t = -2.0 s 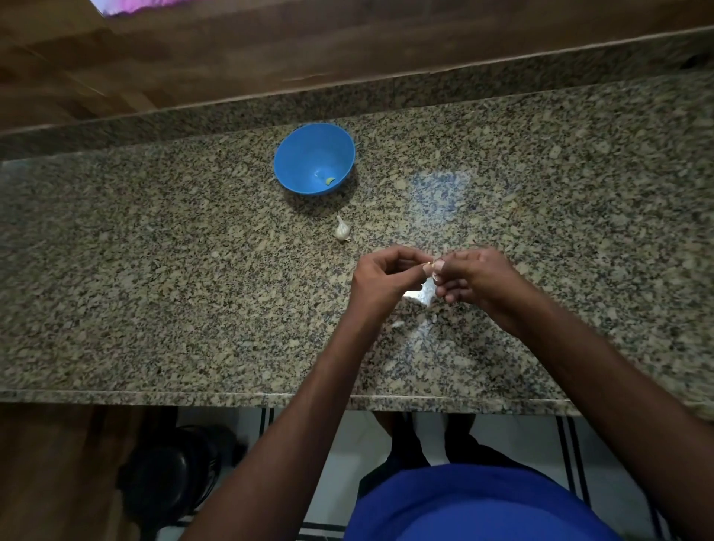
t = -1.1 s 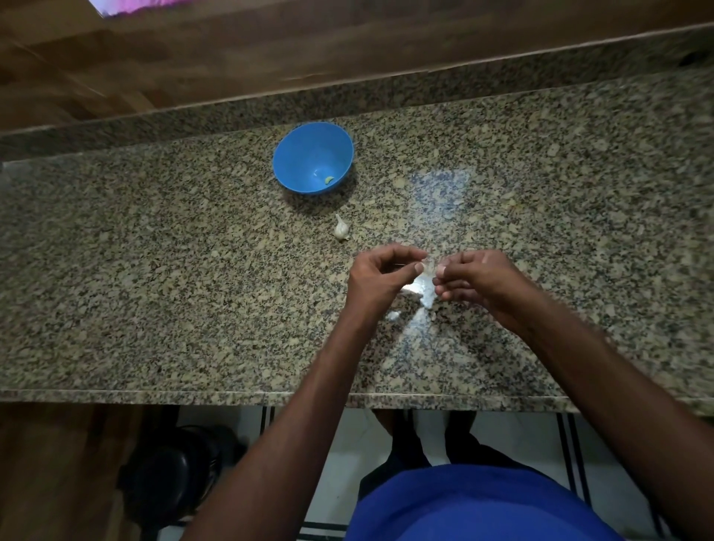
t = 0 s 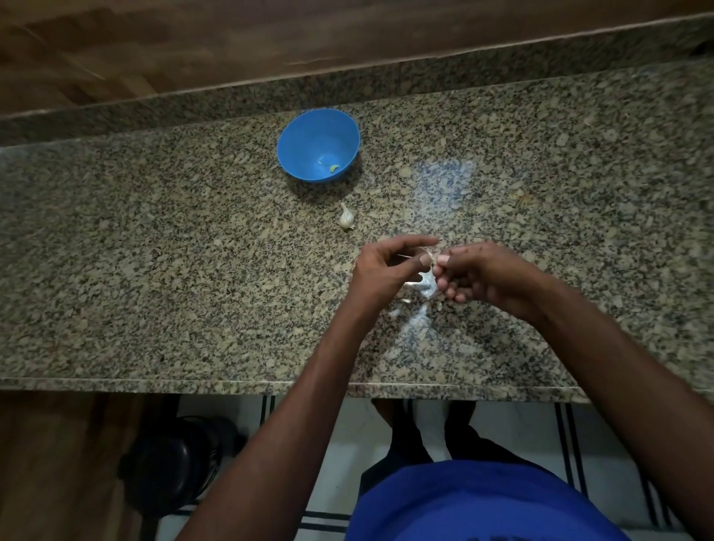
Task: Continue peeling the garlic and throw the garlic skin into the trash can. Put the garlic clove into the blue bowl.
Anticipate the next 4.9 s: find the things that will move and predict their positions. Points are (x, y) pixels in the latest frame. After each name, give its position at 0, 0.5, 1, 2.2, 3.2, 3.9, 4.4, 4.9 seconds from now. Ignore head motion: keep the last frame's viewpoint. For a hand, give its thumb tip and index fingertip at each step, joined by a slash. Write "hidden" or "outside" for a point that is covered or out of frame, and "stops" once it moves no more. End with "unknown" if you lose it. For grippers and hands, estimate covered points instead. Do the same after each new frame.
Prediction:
small garlic clove: (431, 258) (419, 270) (402, 235) (396, 239) stops
papery garlic skin scraps: hidden (443, 268) (435, 280) (418, 295) (49, 463) (0, 538) (114, 494) (169, 461)
left hand: (425, 260)/(430, 244) (414, 274)/(414, 257) (396, 237)/(400, 224) (378, 296)/(379, 292) (10, 499)/outside outside (88, 520)/(82, 517) (147, 482)/(157, 481)
right hand: (438, 266)/(432, 276) (446, 266)/(446, 279) (438, 280)/(442, 278) (421, 294)/(424, 298) (68, 460)/(65, 472) (8, 535)/outside (122, 494)/(119, 499) (172, 460)/(172, 463)

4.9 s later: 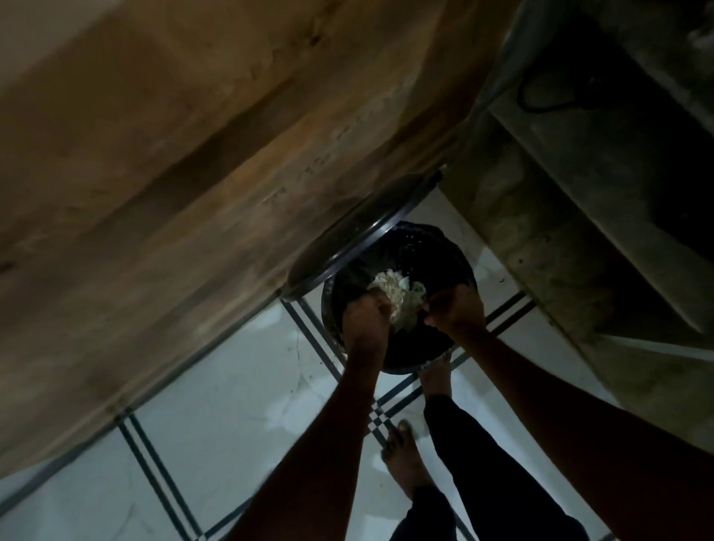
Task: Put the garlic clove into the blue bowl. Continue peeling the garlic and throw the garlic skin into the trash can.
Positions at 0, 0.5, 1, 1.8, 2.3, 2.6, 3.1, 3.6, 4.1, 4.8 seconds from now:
left hand: (378, 301)/(379, 308) (518, 243)/(547, 231) unknown
right hand: (428, 309)/(426, 314) (637, 267)/(615, 276) unknown

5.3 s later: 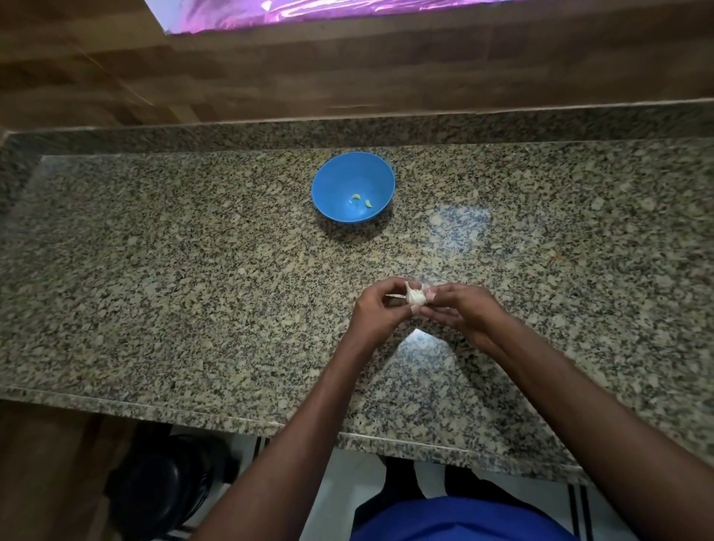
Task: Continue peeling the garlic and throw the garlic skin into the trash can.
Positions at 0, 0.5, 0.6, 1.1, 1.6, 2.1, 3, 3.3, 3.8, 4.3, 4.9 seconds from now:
white garlic bulb: (416, 297) (391, 286) (395, 298) stops
small garlic clove: hidden (431, 306) (431, 307) (437, 321) (438, 319) (439, 318) (449, 335) (452, 332) (455, 318) (460, 318) (454, 327)
left hand: (418, 310)/(416, 291) (390, 295)/(394, 273) (384, 299)/(378, 262) (386, 333)/(372, 302) (387, 333)/(373, 303) (386, 333)/(372, 302) (432, 339)/(435, 331) (445, 335)/(445, 333) (448, 321)/(446, 317) (454, 323)/(452, 317) (448, 326)/(446, 326)
right hand: (432, 302)/(428, 299) (438, 307)/(439, 307) (437, 308)/(440, 310) (436, 318)/(440, 317) (434, 303)/(440, 298) (446, 320)/(448, 316) (458, 337)/(456, 336) (456, 334)/(459, 342) (459, 320)/(463, 324) (466, 323)/(468, 336) (460, 329)/(469, 341)

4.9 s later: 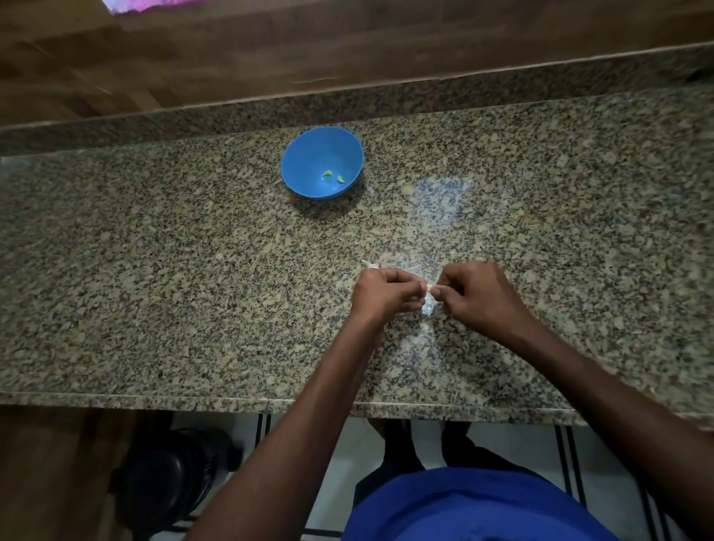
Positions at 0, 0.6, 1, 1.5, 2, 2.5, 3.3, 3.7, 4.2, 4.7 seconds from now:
small garlic clove: (427, 288) (434, 289) (427, 284) (436, 283) (441, 285) (440, 282) (442, 283) (438, 282) (427, 256) (423, 255)
left hand: (421, 288)/(420, 287) (426, 292)/(425, 288) (424, 289)/(427, 279) (433, 285)/(430, 279) (406, 286)/(421, 281) (436, 285)/(433, 284) (436, 286)/(434, 283) (431, 287)/(431, 278) (423, 255)/(424, 249) (457, 337)/(450, 318)
right hand: (433, 290)/(443, 300) (446, 296)/(448, 299) (445, 305)/(456, 303) (442, 284)/(445, 281) (444, 284)/(446, 283) (443, 287)/(447, 285) (447, 284)/(449, 291) (445, 291)/(442, 297) (461, 297)/(461, 292) (468, 307)/(469, 305)

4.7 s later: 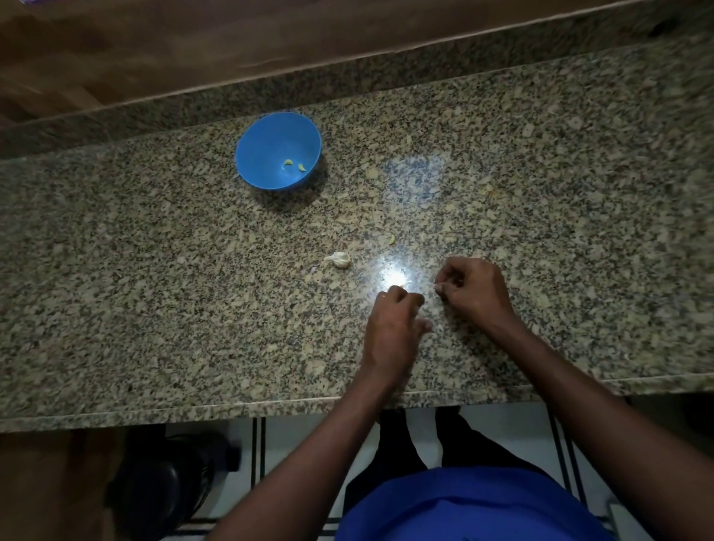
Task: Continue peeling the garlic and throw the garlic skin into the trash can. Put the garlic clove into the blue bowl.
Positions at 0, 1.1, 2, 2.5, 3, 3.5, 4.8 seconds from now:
papery garlic skin scraps: (438, 289) (272, 350) outside (86, 521) (156, 477) hidden hidden
left hand: (430, 322)/(422, 303) (238, 369)/(233, 363) outside (84, 539)/(83, 533) (134, 493)/(143, 495) outside (336, 293)/(318, 267)
right hand: (440, 290)/(440, 288) (275, 354)/(277, 349) outside (97, 517)/(86, 524) (147, 476)/(161, 466) outside/(6, 517) (389, 272)/(393, 263)

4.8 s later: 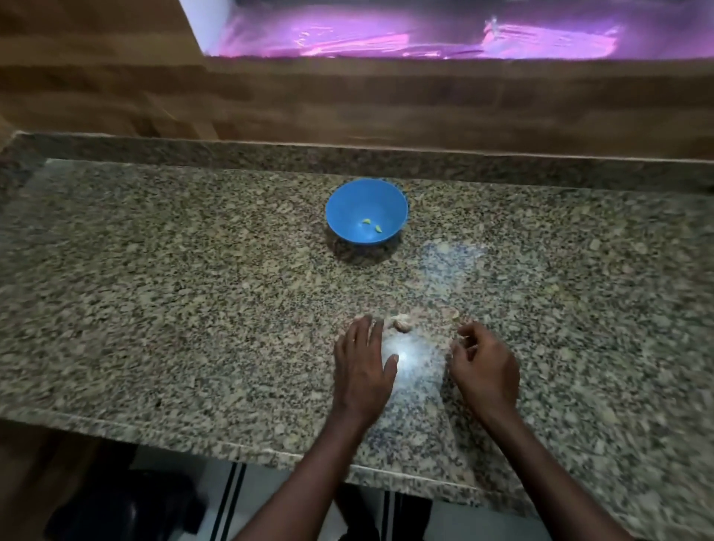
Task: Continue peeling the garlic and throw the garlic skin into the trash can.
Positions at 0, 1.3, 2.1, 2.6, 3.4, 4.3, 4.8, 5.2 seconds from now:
white garlic bulb: (402, 322) (402, 322) (402, 322) (402, 322) (407, 330) (386, 305) stops
small garlic clove: hidden hidden (392, 238) (356, 228) stops
left hand: (394, 354)/(378, 324) (369, 324)/(350, 303) (368, 325)/(349, 301) (370, 325)/(352, 302) (407, 335)/(403, 322) (386, 348)/(372, 317) (391, 355)/(381, 328) (390, 355)/(381, 328)
right hand: (455, 346)/(460, 338) (432, 272)/(422, 268) (399, 234)/(398, 234) (410, 294)/(409, 291) (407, 336)/(415, 333) (441, 342)/(445, 339) (442, 343)/(443, 340) (437, 347)/(438, 342)

